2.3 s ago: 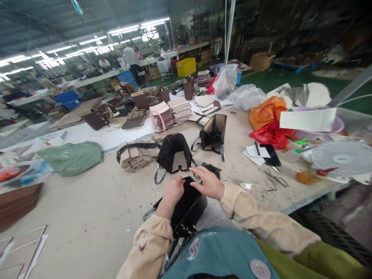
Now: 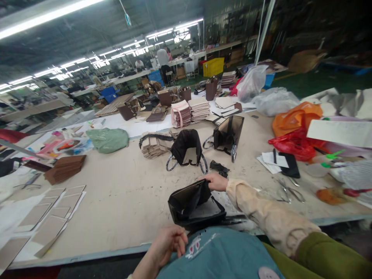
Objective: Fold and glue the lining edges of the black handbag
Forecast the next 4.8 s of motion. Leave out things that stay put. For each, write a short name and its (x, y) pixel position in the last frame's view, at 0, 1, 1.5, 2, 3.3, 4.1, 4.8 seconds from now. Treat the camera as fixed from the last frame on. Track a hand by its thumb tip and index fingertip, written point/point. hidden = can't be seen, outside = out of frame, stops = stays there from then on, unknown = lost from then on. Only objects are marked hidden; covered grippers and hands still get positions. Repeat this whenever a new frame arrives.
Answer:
left hand: (183, 226)/(185, 240) (191, 192)/(189, 195) (189, 188)/(190, 191) stops
right hand: (206, 186)/(198, 183) (210, 188)/(200, 176) (201, 185)/(199, 179) (201, 185)/(199, 181) (201, 186)/(199, 184) (198, 184)/(202, 187) (203, 186)/(200, 185)

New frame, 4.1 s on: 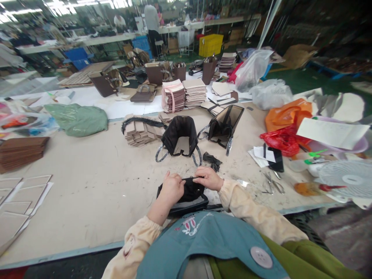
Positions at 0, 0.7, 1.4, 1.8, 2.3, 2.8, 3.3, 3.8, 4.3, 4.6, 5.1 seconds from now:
left hand: (183, 181)/(183, 185) (183, 181)/(182, 186) (184, 181)/(183, 186) (183, 182)/(182, 186) (183, 183)/(182, 187) (177, 184)/(174, 188) (177, 182)/(175, 185) stops
right hand: (193, 180)/(196, 182) (197, 182)/(194, 180) (197, 179)/(197, 182) (197, 180)/(197, 182) (192, 181)/(194, 183) (194, 181)/(196, 184) (193, 180)/(196, 183) (187, 183)/(188, 183) (186, 181)/(190, 183) (195, 177)/(195, 179) (198, 178)/(198, 180)

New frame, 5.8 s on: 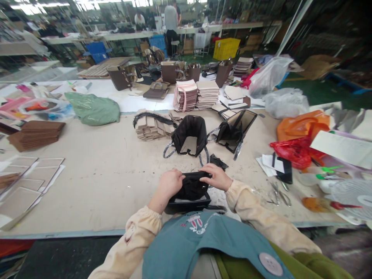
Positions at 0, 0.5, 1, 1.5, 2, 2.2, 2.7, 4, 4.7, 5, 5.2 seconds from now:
right hand: (200, 178)/(199, 173) (196, 173)/(197, 173) (194, 178)/(197, 176) (195, 174)/(198, 177) (198, 174)/(198, 176) (198, 174)/(197, 175) (201, 174)/(199, 174) (187, 174)/(189, 176) stops

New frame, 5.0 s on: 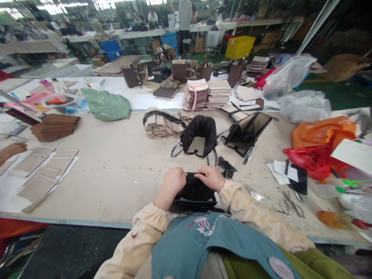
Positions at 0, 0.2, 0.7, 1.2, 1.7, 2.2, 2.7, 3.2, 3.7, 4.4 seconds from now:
left hand: (185, 173)/(182, 176) (185, 174)/(182, 177) (185, 175)/(183, 178) (183, 182)/(179, 184) (184, 179)/(181, 183) (185, 175)/(181, 180) (185, 174)/(181, 179) (185, 176)/(182, 181) (188, 175)/(184, 179) (189, 175)/(185, 179)
right hand: (195, 174)/(197, 176) (195, 175)/(197, 177) (192, 177)/(193, 177) (189, 177)/(193, 180) (195, 178)/(197, 180) (195, 177)/(198, 180) (195, 178)/(199, 181) (188, 177)/(194, 181) (197, 180)/(204, 183) (206, 184)/(212, 190)

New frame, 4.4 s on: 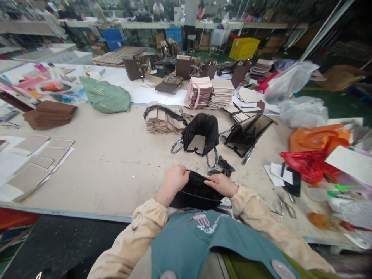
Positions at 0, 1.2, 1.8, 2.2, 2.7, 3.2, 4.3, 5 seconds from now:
black handbag: (196, 192) (198, 191) (200, 189) stops
left hand: (189, 172)/(185, 176) (187, 177)/(187, 167) (190, 173)/(190, 170) (191, 171)/(189, 172) (191, 168)/(189, 170) stops
right hand: (205, 181)/(211, 188) (201, 175)/(205, 180) (202, 173)/(206, 177) (202, 174)/(206, 177) (199, 169)/(205, 172) (197, 165)/(202, 168) (198, 163)/(201, 167) (196, 163)/(198, 166)

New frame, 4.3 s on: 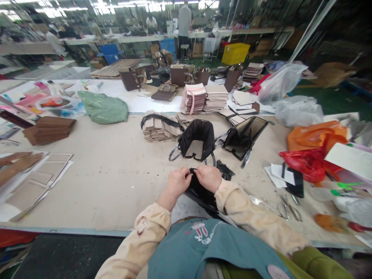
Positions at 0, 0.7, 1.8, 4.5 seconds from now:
black handbag: (201, 196) (200, 196) (201, 193) (189, 202)
left hand: (190, 175)/(189, 176) (189, 174)/(188, 176) (188, 172)/(188, 174) (178, 177)/(183, 173)
right hand: (195, 170)/(199, 174) (194, 170)/(196, 173) (196, 172)/(199, 173) (194, 179)/(197, 182)

